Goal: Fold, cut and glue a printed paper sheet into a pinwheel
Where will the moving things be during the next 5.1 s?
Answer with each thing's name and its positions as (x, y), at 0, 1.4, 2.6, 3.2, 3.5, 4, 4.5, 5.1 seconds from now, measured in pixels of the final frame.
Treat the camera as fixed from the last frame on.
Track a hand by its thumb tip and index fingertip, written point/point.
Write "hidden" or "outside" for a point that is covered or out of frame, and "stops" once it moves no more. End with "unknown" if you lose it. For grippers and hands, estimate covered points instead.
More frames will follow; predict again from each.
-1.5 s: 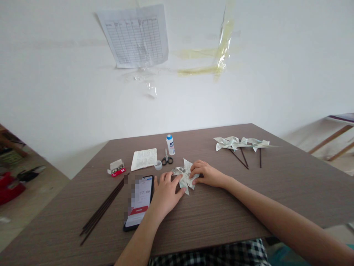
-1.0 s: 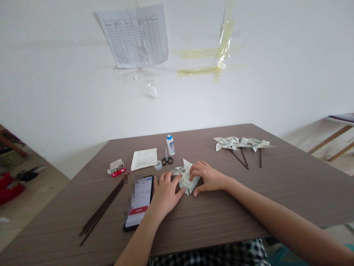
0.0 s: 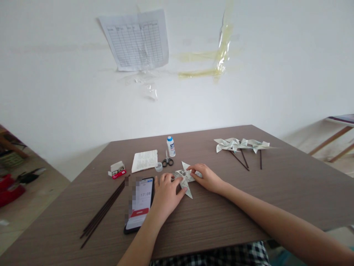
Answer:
right hand: (189, 174)/(185, 173) (189, 178)/(185, 180) (189, 184)/(184, 179) (189, 183)/(185, 179) (189, 184)/(185, 179) (190, 177)/(184, 178) stops

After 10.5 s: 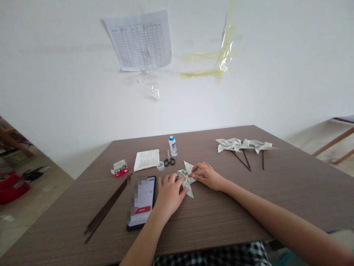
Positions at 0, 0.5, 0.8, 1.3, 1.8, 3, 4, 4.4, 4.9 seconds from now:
left hand: (182, 189)/(185, 180) (182, 189)/(185, 180) (183, 188)/(186, 180) (183, 188)/(185, 180) (183, 188)/(186, 180) (183, 189)/(186, 180) (183, 189)/(185, 173) (182, 189)/(185, 174) (175, 188)/(184, 171)
right hand: (190, 176)/(187, 179) (190, 175)/(186, 177) (189, 179)/(184, 178) (190, 178)/(185, 178) (190, 176)/(185, 177) (190, 172)/(187, 177) (191, 177)/(188, 179) (191, 176)/(186, 175) (198, 175)/(186, 168)

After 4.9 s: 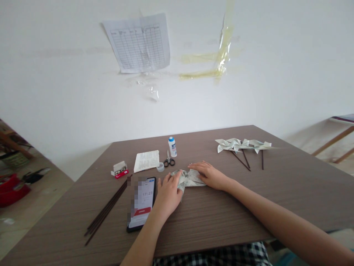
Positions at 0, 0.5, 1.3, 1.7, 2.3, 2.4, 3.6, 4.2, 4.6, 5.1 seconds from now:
glue bottle with blue top: (172, 147) (172, 147) (172, 147) (172, 147) (172, 147) (172, 147) (172, 147) (174, 148) (194, 143) (196, 156)
left hand: (175, 189)/(184, 172) (176, 183)/(180, 168) (183, 186)/(182, 172) stops
right hand: (198, 175)/(186, 169) (194, 180)/(190, 169) (190, 183)/(185, 178) (191, 182)/(185, 177) (192, 182)/(185, 173) (191, 182)/(185, 174) (180, 155)/(179, 141) (173, 152)/(173, 147) (190, 145)/(192, 131) (198, 162)/(192, 151)

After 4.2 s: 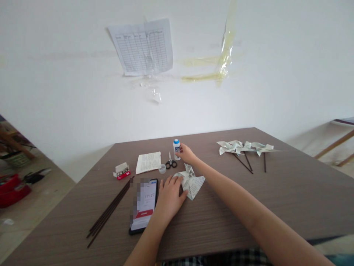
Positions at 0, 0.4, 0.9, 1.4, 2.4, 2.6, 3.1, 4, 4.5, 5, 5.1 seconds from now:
glue bottle with blue top: (177, 149) (196, 145) (200, 158) (202, 159) (196, 169) (196, 169) (204, 161) (205, 154) (199, 155) (188, 150) (185, 149)
left hand: (182, 191)/(183, 178) (183, 191)/(185, 179) (184, 190)/(185, 180) (188, 190)/(187, 180) (190, 193)/(190, 183) (190, 194)/(190, 183) (189, 193)/(189, 182) (189, 193)/(189, 182) (185, 191)/(186, 181) stops
right hand: (175, 154)/(176, 149) (193, 147)/(195, 133) (201, 164)/(194, 153) (195, 165)/(193, 160) (191, 176)/(198, 174) (190, 176)/(198, 175) (195, 165)/(198, 167) (205, 158)/(197, 151) (200, 158)/(192, 156) (189, 153)/(181, 151) (186, 153)/(179, 150)

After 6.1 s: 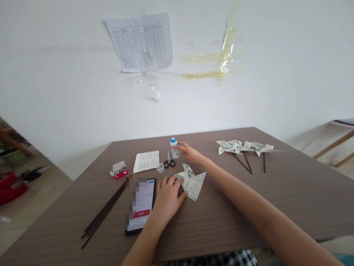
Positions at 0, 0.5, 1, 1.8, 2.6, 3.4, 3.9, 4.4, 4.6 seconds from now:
right hand: (182, 152)/(171, 147) (196, 176)/(191, 176) (196, 195)/(193, 185) (194, 188)/(194, 185) (194, 178)/(195, 182) (192, 180)/(190, 179) (192, 181)/(187, 178) stops

